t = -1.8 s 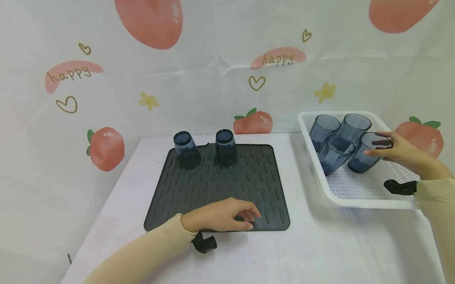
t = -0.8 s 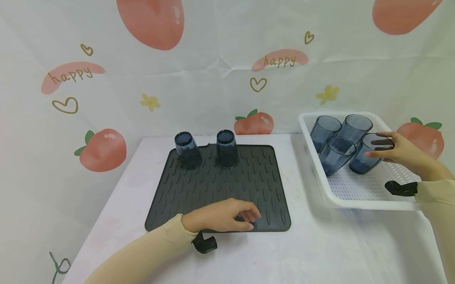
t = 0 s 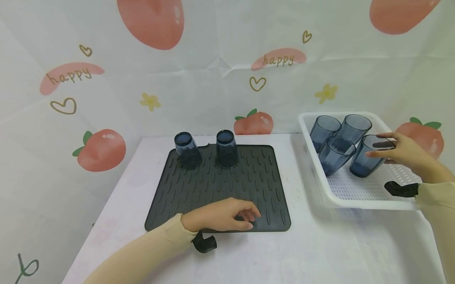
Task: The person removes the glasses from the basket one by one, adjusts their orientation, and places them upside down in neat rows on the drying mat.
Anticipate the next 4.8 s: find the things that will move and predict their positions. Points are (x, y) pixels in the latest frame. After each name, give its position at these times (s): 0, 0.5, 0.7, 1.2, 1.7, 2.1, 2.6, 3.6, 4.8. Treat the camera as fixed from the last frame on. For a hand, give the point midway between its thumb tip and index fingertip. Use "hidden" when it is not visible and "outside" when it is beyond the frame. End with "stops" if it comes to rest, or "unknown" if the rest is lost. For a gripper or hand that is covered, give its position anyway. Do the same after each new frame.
blue translucent glass: (369, 156) (378, 149) (382, 145) (389, 135) (399, 127) (397, 121) (377, 123) (327, 146) (291, 179)
right hand: (373, 144) (387, 135) (392, 130) (396, 127) (421, 117) (418, 112) (398, 114) (344, 140) (302, 176)

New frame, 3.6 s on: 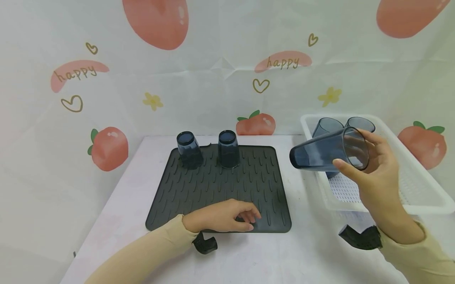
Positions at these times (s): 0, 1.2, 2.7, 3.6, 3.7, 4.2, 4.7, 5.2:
blue translucent glass: (328, 151) (291, 183) (283, 190) (279, 190) (278, 190) (277, 190) (273, 191) (266, 191)
left hand: (254, 226) (253, 225) (259, 192) (265, 195) (265, 195) (265, 196) (261, 195) (255, 192)
right hand: (346, 147) (301, 180) (292, 187) (290, 187) (289, 187) (290, 186) (288, 188) (284, 193)

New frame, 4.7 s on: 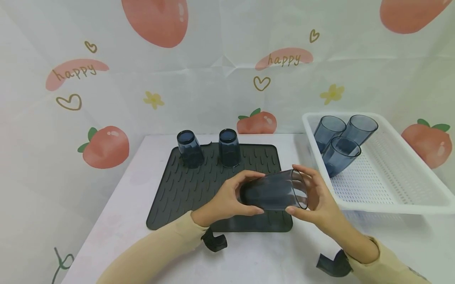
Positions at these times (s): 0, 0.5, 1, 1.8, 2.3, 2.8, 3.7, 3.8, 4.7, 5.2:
blue translucent glass: (274, 191) (267, 191) (261, 183) (259, 183) (256, 182) (257, 180) (260, 155) (261, 153) (264, 144) (263, 145)
left hand: (261, 194) (255, 191) (248, 184) (245, 178) (246, 176) (250, 173) (260, 147) (261, 144) (265, 133) (266, 134)
right hand: (289, 187) (285, 193) (274, 221) (273, 231) stops

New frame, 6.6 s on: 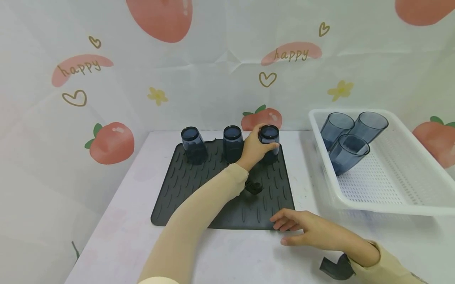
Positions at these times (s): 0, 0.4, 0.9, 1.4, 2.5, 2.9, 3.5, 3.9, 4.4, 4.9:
left hand: (271, 133) (271, 133) (271, 133) (271, 134) (268, 127) (267, 148) (265, 183) (262, 200) (260, 211) (260, 216)
right hand: (274, 234) (275, 234) (274, 235) (275, 234) (276, 235) (275, 234) (275, 233) (275, 233) (276, 233) (278, 222)

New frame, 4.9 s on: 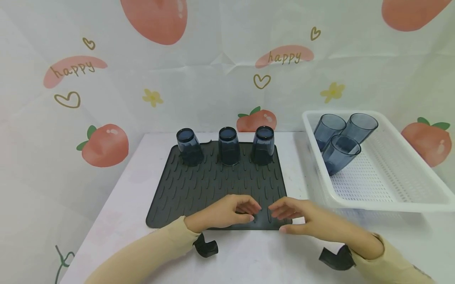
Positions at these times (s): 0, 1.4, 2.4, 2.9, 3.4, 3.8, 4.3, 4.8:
right hand: (273, 221) (343, 125) (342, 141) (337, 143) stops

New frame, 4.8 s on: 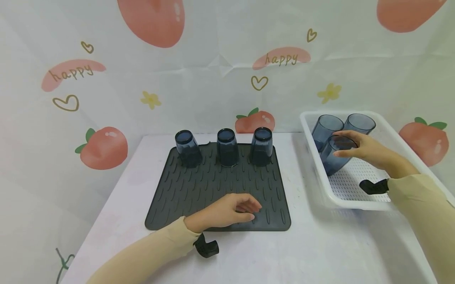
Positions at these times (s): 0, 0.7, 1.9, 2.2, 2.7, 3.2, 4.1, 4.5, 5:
blue translucent glass: (338, 155) (338, 154) (343, 158) (348, 152) (361, 142) (353, 140) (314, 159) (304, 168) (297, 175)
right hand: (335, 144) (335, 145) (340, 148) (350, 142) (371, 130) (371, 132) (325, 152) (313, 161) (306, 169)

